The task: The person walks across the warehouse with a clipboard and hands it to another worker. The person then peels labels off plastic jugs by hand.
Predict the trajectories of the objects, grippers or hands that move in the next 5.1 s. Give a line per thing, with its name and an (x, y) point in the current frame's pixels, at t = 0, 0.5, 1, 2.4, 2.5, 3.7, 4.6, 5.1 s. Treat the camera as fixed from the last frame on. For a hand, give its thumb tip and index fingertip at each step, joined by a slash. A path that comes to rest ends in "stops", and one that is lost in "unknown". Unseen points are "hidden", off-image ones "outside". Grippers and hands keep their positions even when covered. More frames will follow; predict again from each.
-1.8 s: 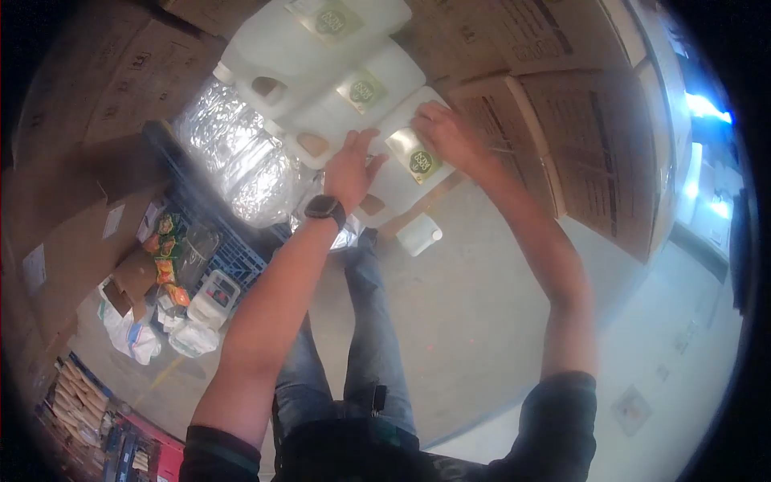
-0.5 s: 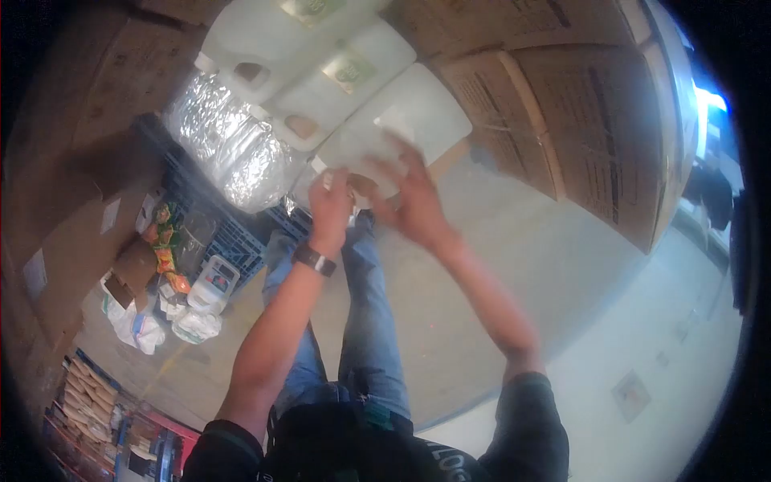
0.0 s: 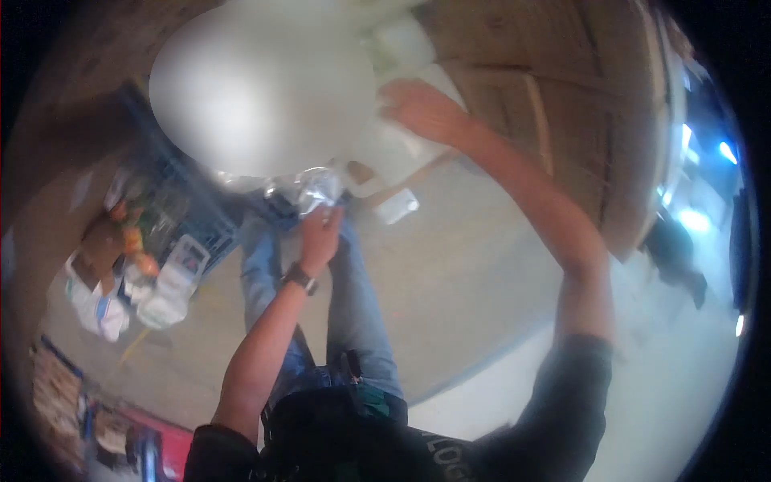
green and gold label: (343, 196) (330, 214) (318, 230) (335, 212) (345, 215) hidden hidden hidden
left hand: (336, 209)/(331, 213) (319, 215)/(313, 217) (332, 222)/(320, 233) (353, 207)/(350, 214) (359, 210)/(359, 219) outside outside outside
right hand: (395, 118)/(386, 112) (395, 119)/(390, 111) (406, 115)/(392, 107) (427, 211)/(421, 199) (418, 250)/(416, 235) outside outside outside

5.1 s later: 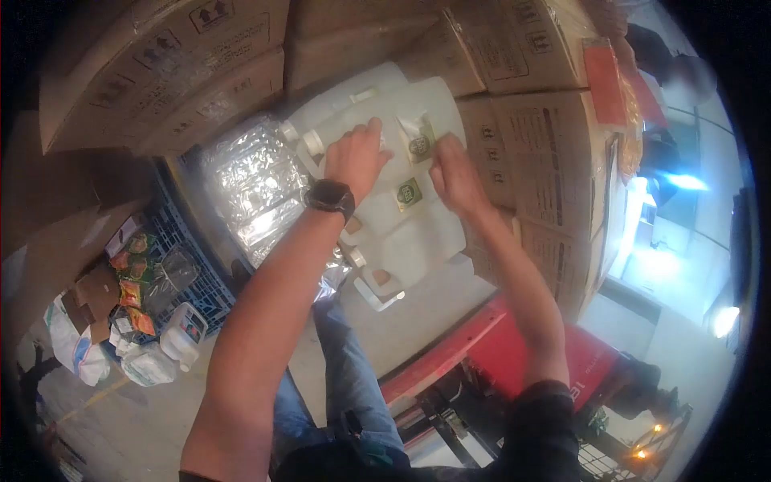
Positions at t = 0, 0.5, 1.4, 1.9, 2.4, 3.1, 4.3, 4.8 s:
green and gold label: (418, 140) (420, 143) (424, 147) (420, 143) (420, 143) (418, 137) (454, 121) (327, 240)
left hand: (388, 152)/(373, 133) (387, 152)/(372, 131) (382, 163)/(370, 162) (384, 162)/(372, 161) (381, 163)/(370, 161) (382, 162)/(372, 159) (377, 162)/(370, 160) (374, 183)/(385, 195)
right hand: (432, 165)/(436, 154) (467, 180)/(462, 168) (426, 166)/(426, 153) (422, 168)/(424, 161) (422, 168)/(423, 155) (425, 154)/(427, 148) (458, 127)/(454, 121) (367, 235)/(370, 218)

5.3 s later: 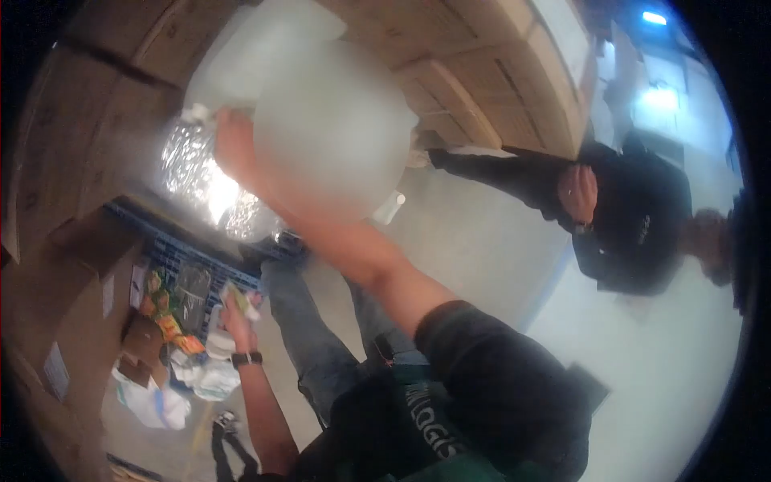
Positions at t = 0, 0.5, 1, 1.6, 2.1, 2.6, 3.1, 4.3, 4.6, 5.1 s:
translucent plastic jug: (348, 144) (348, 144) (348, 144) (348, 144) (348, 144) (362, 139) (442, 262) (406, 212) (401, 212) (391, 212)
translucent plastic jug: (259, 78) (342, 134) (398, 281) (382, 205) (400, 223) stops
green and gold label: (240, 301) (249, 351) hidden hidden hidden hidden hidden hidden hidden hidden
left hand: (230, 292)/(238, 288) (249, 344)/(255, 342) (239, 346)/(239, 355) (259, 360)/(262, 363) (277, 336)/(282, 346) (265, 354)/(273, 366) (268, 344)/(270, 357) (287, 245)/(287, 253) (283, 180)/(279, 174) (282, 159)/(272, 155)
right hand: (227, 134)/(226, 117) (360, 152)/(382, 120) (406, 282)/(419, 270) (367, 195)/(376, 196) (379, 208)/(377, 205) (324, 200)/(332, 186) (455, 266)/(453, 270) (408, 215)/(411, 211) (379, 154)/(375, 149) (307, 73)/(304, 66)

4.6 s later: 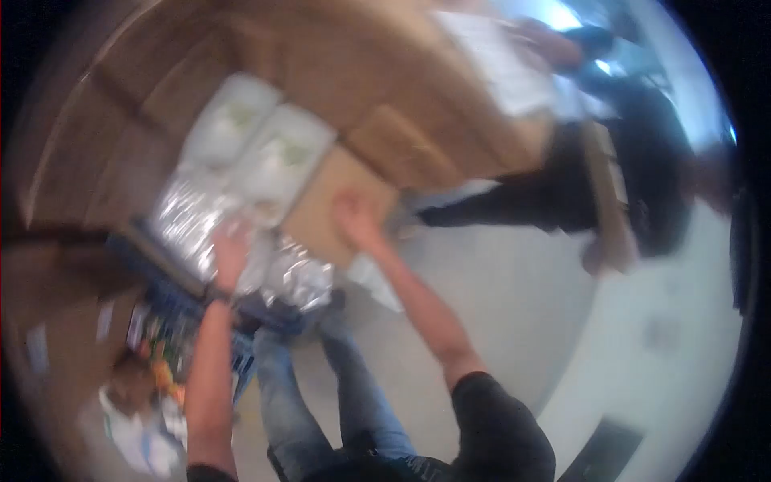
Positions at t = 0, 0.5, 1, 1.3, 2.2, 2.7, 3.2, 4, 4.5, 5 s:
translucent plastic jug: (284, 163) (264, 170) (277, 164) (274, 159) (274, 164) (263, 174) (267, 166) (269, 166) (262, 161) (268, 155)
green and gold label: (290, 153) (281, 155) (279, 155) (279, 156) (283, 159) hidden hidden (279, 157) (273, 155) (332, 189)
left hand: (247, 223)/(246, 220) (250, 208)/(244, 205) (264, 200)/(249, 175) (271, 202)/(250, 174) (267, 201)/(262, 196) (267, 198)/(253, 183) stops
right hand: (340, 204)/(338, 200) (276, 134)/(274, 129) (276, 136)/(276, 134) (279, 137)/(276, 134) (276, 137)/(274, 132) (258, 139)/(256, 132) (280, 136)/(280, 133) (277, 143)/(275, 140) (269, 142)/(266, 137) (345, 185)/(344, 179)

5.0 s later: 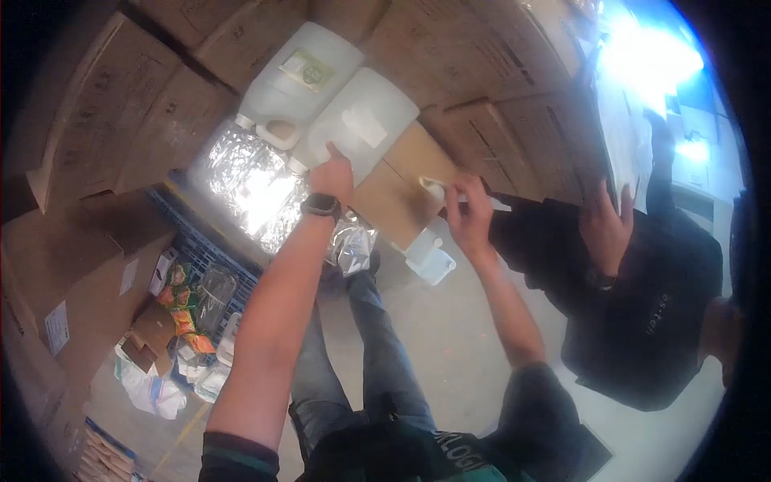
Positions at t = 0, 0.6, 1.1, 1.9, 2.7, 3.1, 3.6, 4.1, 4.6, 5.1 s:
translucent plastic jug: (358, 127) (355, 139) (355, 139) (356, 133) (404, 323) (387, 276) (391, 259) stops
translucent plastic jug: (299, 82) (299, 82) (299, 82) (299, 82) (299, 82) (299, 82) (299, 82) (302, 84) (312, 120) (313, 159)
green and gold label: (307, 70) (307, 70) (307, 70) (307, 70) (307, 70) (307, 70) (307, 70) (307, 70) (307, 70) (330, 144)
left hand: (348, 174)/(325, 145) (298, 281)/(311, 293) (232, 333)/(244, 333) (278, 357)/(284, 372) (258, 374)/(253, 383) (264, 370)/(266, 384) (272, 350)/(271, 359) (281, 133)/(272, 133) (296, 174)/(282, 173) (301, 210)/(288, 210)
right hand: (451, 190)/(452, 184) (317, 336)/(313, 317) (246, 354)/(234, 354) (317, 186)/(318, 182) (411, 325)/(421, 320) (384, 292)/(391, 286) (403, 269)/(410, 269) (336, 256)/(336, 253) (384, 236)/(385, 232) (326, 122)/(320, 112)

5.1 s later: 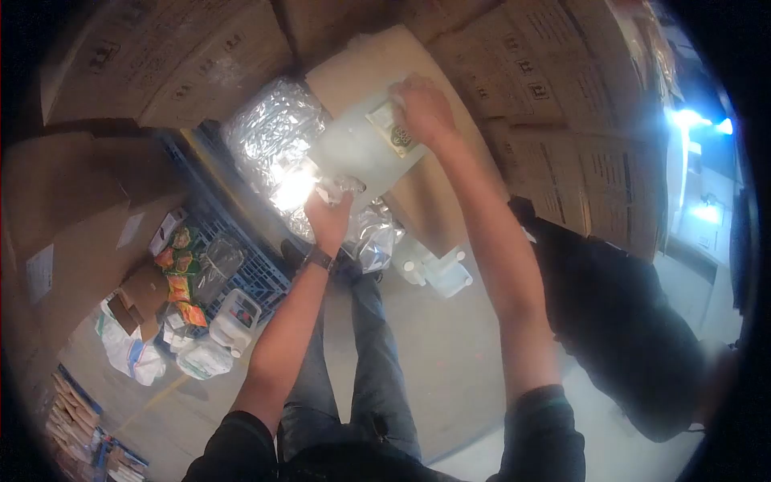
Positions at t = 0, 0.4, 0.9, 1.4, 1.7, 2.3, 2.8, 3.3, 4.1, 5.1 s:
left hand: (349, 193)/(334, 190) (348, 193)/(332, 190) (348, 192)/(331, 193) (348, 190)/(330, 193) (349, 192)/(331, 193) (377, 151)/(355, 140) (385, 160)/(385, 172) (388, 178)/(379, 192) (360, 151)/(351, 148) (361, 154)/(350, 148)
right hand: (400, 106)/(395, 94) (400, 105)/(395, 98) (401, 108)/(398, 98) (398, 98)/(396, 96) (396, 106)/(398, 95) (407, 134)/(405, 127) (400, 172)/(397, 161) (396, 184)/(392, 167) (407, 157)/(403, 148) (463, 51)/(465, 49)

